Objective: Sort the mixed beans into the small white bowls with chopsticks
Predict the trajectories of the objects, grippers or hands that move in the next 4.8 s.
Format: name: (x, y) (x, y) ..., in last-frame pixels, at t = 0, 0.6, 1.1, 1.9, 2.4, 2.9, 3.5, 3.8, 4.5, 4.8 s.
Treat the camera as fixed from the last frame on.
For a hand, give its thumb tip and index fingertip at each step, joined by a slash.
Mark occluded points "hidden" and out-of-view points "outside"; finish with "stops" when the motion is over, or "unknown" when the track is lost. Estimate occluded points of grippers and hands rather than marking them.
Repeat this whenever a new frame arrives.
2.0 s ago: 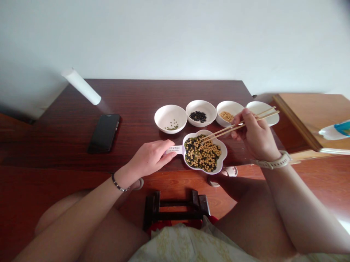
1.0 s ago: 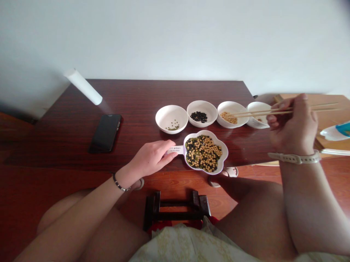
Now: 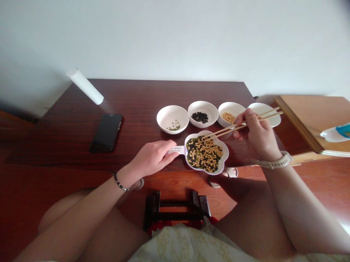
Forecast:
pair of wooden chopsticks: (242, 125) (239, 126) (240, 126) (238, 127) (238, 127) (267, 118) (251, 133) (250, 133) (240, 136) (242, 138)
right hand: (249, 109)/(239, 125) (246, 110)/(236, 126) (246, 110)/(239, 125) (245, 111)/(236, 127) (246, 110)/(238, 125) (279, 98)/(276, 115) (256, 116)/(248, 132) (254, 116)/(248, 132) (247, 118)/(242, 132) (248, 122)/(241, 136)

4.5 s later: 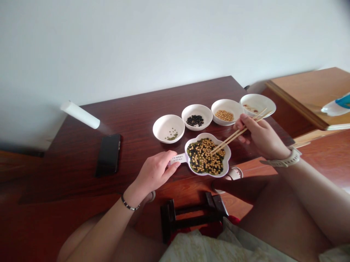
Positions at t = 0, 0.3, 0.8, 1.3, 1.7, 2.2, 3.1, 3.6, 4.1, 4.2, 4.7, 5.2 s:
pair of wooden chopsticks: (240, 132) (242, 135) (229, 142) (229, 147) (230, 148) (238, 143) (256, 131) (229, 143) (229, 146) (230, 145) (265, 118) hidden
right hand: (243, 115)/(241, 129) (245, 118)/(241, 132) (231, 126)/(231, 140) (230, 129)/(231, 144) (231, 129)/(233, 144) unknown

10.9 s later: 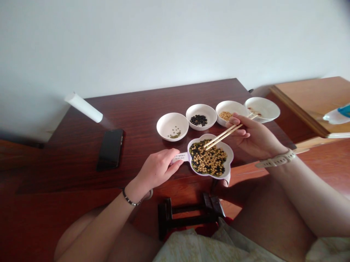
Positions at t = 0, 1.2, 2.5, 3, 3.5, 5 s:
pair of wooden chopsticks: (231, 130) (231, 143) (231, 148) (236, 144) (232, 145) hidden
right hand: (232, 114)/(238, 123) (229, 129)/(229, 144) (229, 130)/(233, 142) (235, 128)/(236, 140) (232, 129)/(234, 142) unknown

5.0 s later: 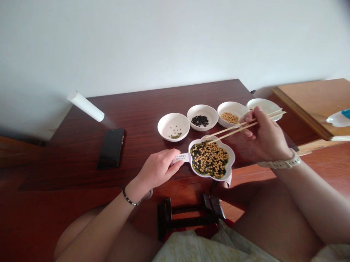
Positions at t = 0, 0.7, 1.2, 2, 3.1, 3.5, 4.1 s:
pair of wooden chopsticks: hidden (232, 138) (232, 146) stops

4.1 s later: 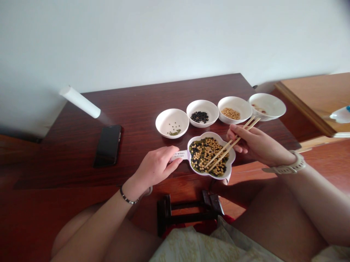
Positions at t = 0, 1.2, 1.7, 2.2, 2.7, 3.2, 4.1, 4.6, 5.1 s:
pair of wooden chopsticks: (232, 143) (234, 145) (236, 145) (261, 128) (299, 108) (271, 129) (238, 134) (249, 131) hidden
right hand: (232, 126)/(232, 141) (233, 127)/(234, 142) (237, 125)/(236, 142) (268, 107)/(267, 124) (327, 87)/(314, 102) (264, 115)/(257, 132) (243, 118)/(241, 131) (255, 113)/(253, 124) unknown

